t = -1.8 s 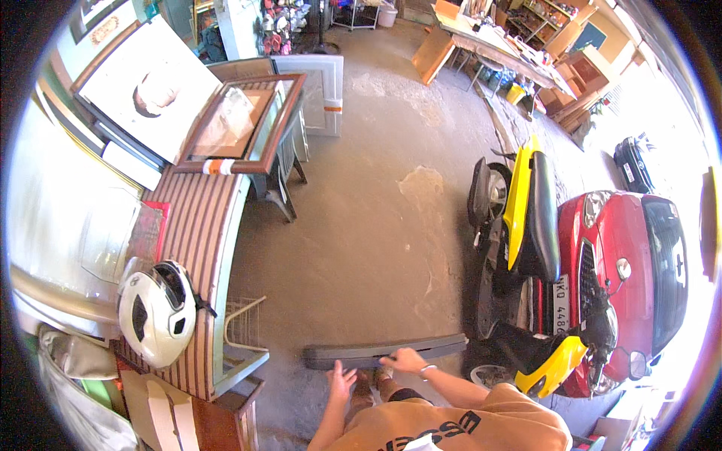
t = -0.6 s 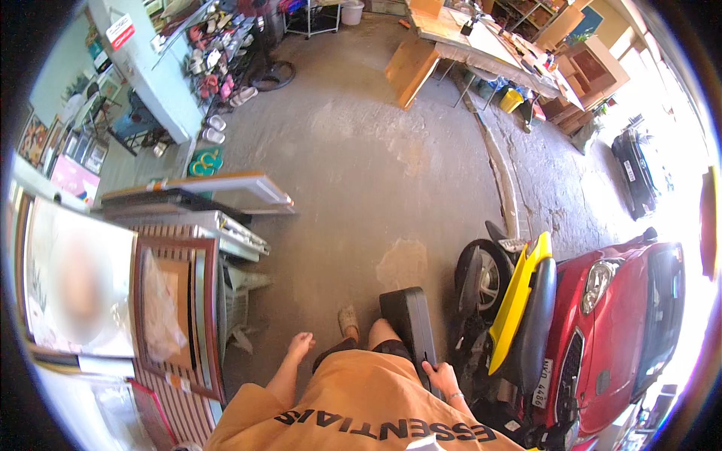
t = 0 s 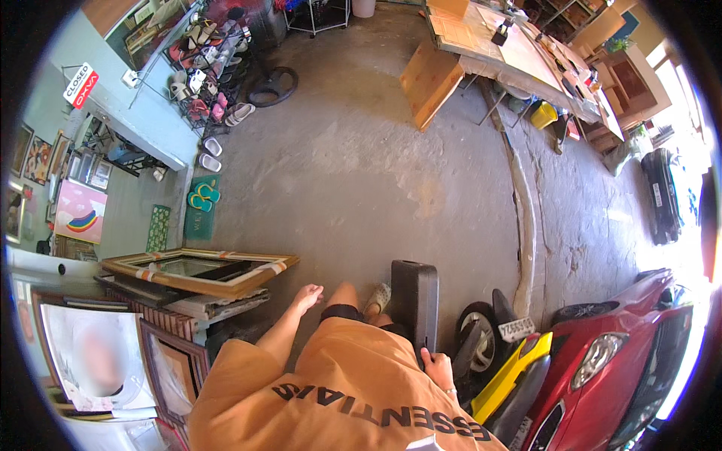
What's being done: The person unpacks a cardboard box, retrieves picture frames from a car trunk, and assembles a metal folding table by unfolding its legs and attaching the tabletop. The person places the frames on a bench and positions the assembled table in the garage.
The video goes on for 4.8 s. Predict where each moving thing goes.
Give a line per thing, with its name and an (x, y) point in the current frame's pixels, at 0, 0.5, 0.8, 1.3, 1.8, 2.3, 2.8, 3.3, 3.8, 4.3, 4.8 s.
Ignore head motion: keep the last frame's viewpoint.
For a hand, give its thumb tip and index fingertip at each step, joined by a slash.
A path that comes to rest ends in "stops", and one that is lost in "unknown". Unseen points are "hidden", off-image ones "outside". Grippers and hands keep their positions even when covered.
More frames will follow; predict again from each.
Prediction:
black folding table with metal legs: (415, 310) (401, 187) (377, 138) (342, 93) (340, 111) (359, 119) (350, 127) (356, 134) (354, 131) (333, 117) (326, 128)
gray metal leg extension tube: hidden hidden hidden hidden hidden hidden hidden (353, 142) (353, 146) (331, 129) (327, 142)
gray metal leg extension tube: hidden hidden hidden hidden hidden hidden hidden (374, 137) (375, 133) (353, 110) (345, 111)
gray metal leg extension tube: hidden hidden hidden hidden hidden hidden hidden (338, 126) (334, 126) (309, 117) (303, 133)
gray metal leg extension tube: hidden hidden hidden hidden hidden hidden hidden (356, 119) (357, 116) (327, 101) (319, 107)
left hand: (323, 284)/(322, 289) (370, 157)/(371, 172) (328, 139)/(335, 141) (308, 101)/(310, 105) (340, 99)/(330, 100) (371, 128)/(364, 129) (354, 130)/(350, 135) (330, 153)/(328, 161) (325, 174)/(323, 186) (298, 173)/(293, 186) (300, 216)/(303, 228)
right hand: (423, 350)/(429, 362) (422, 208)/(438, 223) (386, 128)/(403, 136) (391, 100)/(403, 102) (396, 159)/(401, 160) (413, 148)/(414, 155) (363, 129)/(362, 123) (393, 109)/(393, 108) (401, 104)/(405, 103) (368, 70)/(372, 67) (357, 67)/(362, 65)

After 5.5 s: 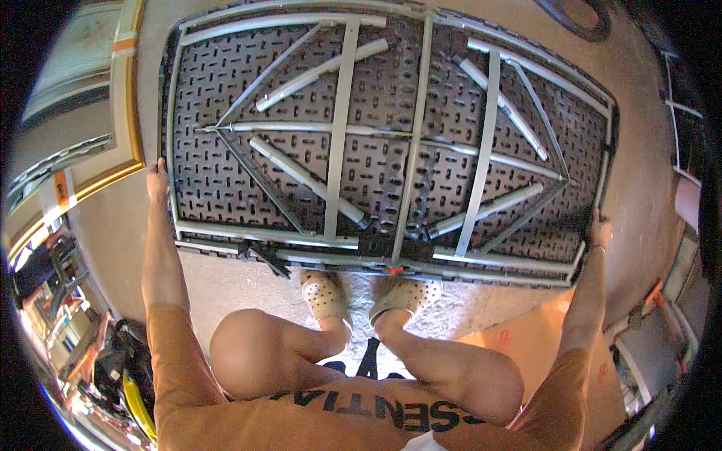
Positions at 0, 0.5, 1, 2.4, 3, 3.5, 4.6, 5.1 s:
black folding table with metal legs: (415, 141) (426, 145) (416, 169) stops
gray metal leg extension tube: (307, 180) (310, 187) (310, 187) (311, 185) (243, 211) (111, 208) hidden hidden
gray metal leg extension tube: (485, 210) (482, 228) (482, 228) (483, 219) (511, 326) (631, 411) hidden hidden
gray metal leg extension tube: (322, 73) (330, 86) stops
gray metal leg extension tube: (502, 107) (516, 129) stops
left hand: (163, 157)/(162, 164) (245, 176)/(234, 169) (339, 191)/(322, 160) (343, 199)/(331, 211) (253, 249)/(251, 240) (106, 230)/(110, 197) unknown
right hand: (594, 203)/(598, 213) (466, 205)/(489, 200) (646, 316)/(641, 320) (444, 225)/(449, 237) (494, 334)/(498, 331) (623, 418)/(629, 421) unknown

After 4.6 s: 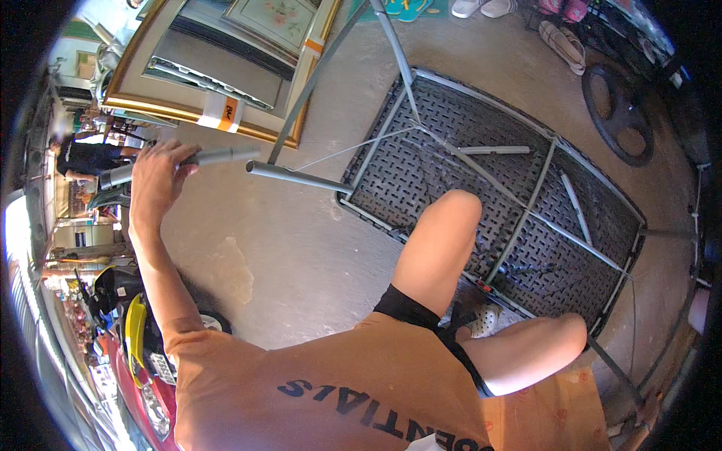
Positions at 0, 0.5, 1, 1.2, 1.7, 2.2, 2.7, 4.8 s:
gray metal leg extension tube: (180, 165) (176, 175) (186, 151) (174, 152) (233, 158) (219, 162) (198, 163) (186, 140)
left hand: (193, 165)/(196, 143) (185, 180)/(191, 157) (210, 168)/(216, 156) (190, 178)/(188, 172) (223, 148)/(233, 154) (223, 160)/(235, 153) (224, 166)/(233, 154) (254, 152)/(232, 153)

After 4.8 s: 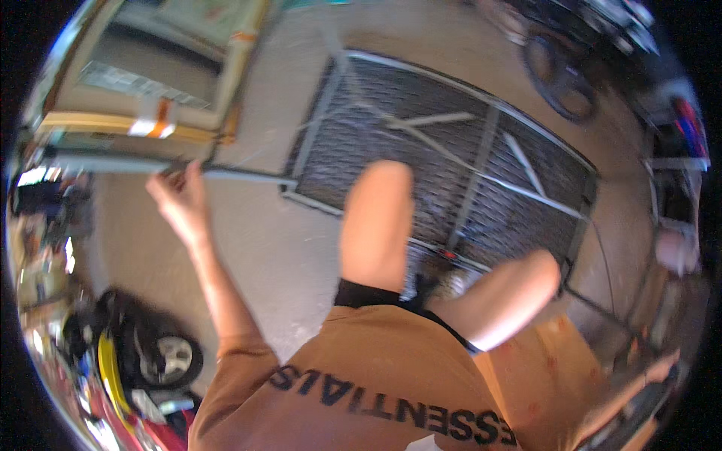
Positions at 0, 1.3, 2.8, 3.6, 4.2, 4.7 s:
gray metal leg extension tube: (118, 163) (130, 161) (137, 174) (145, 168) stops
gray metal leg extension tube: (434, 120) (434, 120) (434, 120) (432, 117) (424, 113) (376, 250)
gray metal leg extension tube: (525, 163) (525, 163) (525, 163) (521, 161) (532, 183) (492, 278)
left hand: (191, 163)/(168, 169) (64, 148)/(77, 128) (96, 167)/(104, 170) (388, 133)/(385, 116) (380, 135)/(376, 128) (337, 255)/(325, 257)
right hand: (671, 356)/(680, 348) (675, 353)/(671, 348) (668, 355)/(666, 356) (529, 194)/(540, 187) (533, 214)/(536, 218) (470, 303)/(467, 312)

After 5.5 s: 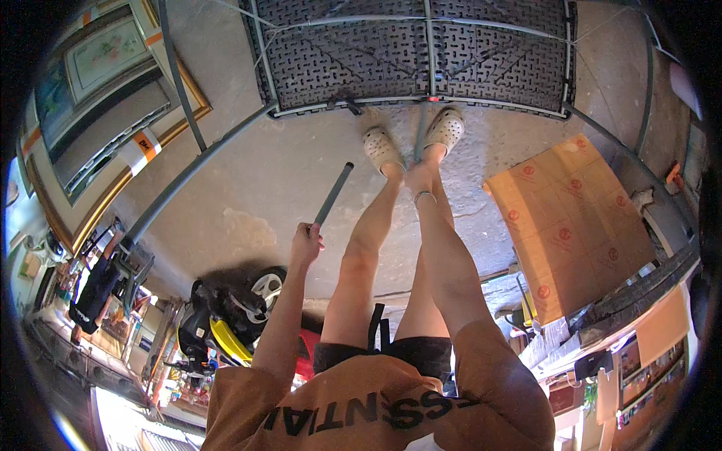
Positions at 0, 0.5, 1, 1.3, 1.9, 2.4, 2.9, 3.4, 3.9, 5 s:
gray metal leg extension tube: (331, 201) (323, 228) (271, 331) (292, 326) (261, 224) hidden hidden hidden hidden hidden
gray metal leg extension tube: (421, 138) (491, 201) (521, 224) (523, 319) (668, 268) hidden hidden hidden (97, 10) (120, 13)
left hand: (316, 224)/(315, 230) (310, 220)/(308, 217) (393, 180)/(348, 174) (317, 231)/(312, 259) (298, 139)/(306, 164) unknown
right hand: (414, 155)/(418, 163) (483, 179)/(489, 180) (477, 191)/(489, 183) (495, 268)/(494, 274) (593, 159)/(586, 168) unknown

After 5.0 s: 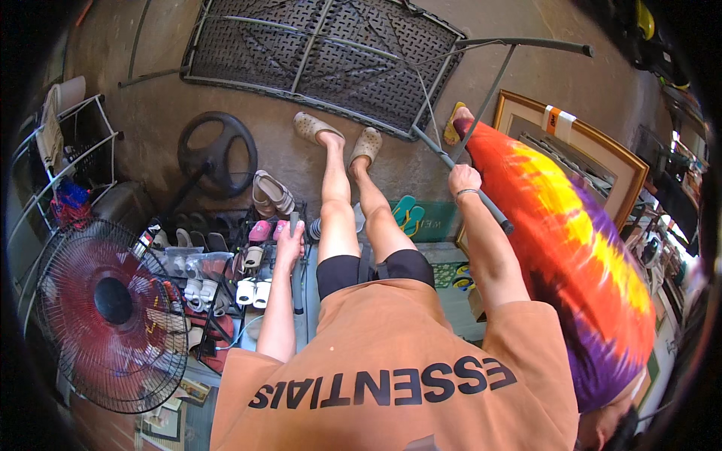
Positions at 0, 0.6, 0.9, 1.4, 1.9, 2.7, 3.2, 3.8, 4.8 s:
gray metal leg extension tube: (296, 262) (297, 250) (292, 256) (219, 163) (105, 129) (99, 136) (116, 143) (116, 145) (111, 128)
gray metal leg extension tube: (479, 197) (466, 178) (475, 191) (485, 196) (482, 195) (510, 175) (516, 169) (509, 168) (505, 166)
left hand: (302, 221)/(302, 231) (304, 210)/(296, 211) (287, 219)/(285, 224) (222, 143)/(210, 145) (109, 114)/(104, 117) (114, 124)/(114, 129) (133, 124)/(133, 123) (134, 125)/(134, 127) (75, 147)/(85, 152)
right hand: (456, 171)/(458, 174) (445, 179)/(464, 166) (472, 201)/(484, 201) (489, 194)/(486, 207) (488, 211)/(499, 210) (520, 193)/(531, 188) (527, 185)/(536, 180) (524, 188)/(534, 181) (520, 187)/(529, 183)

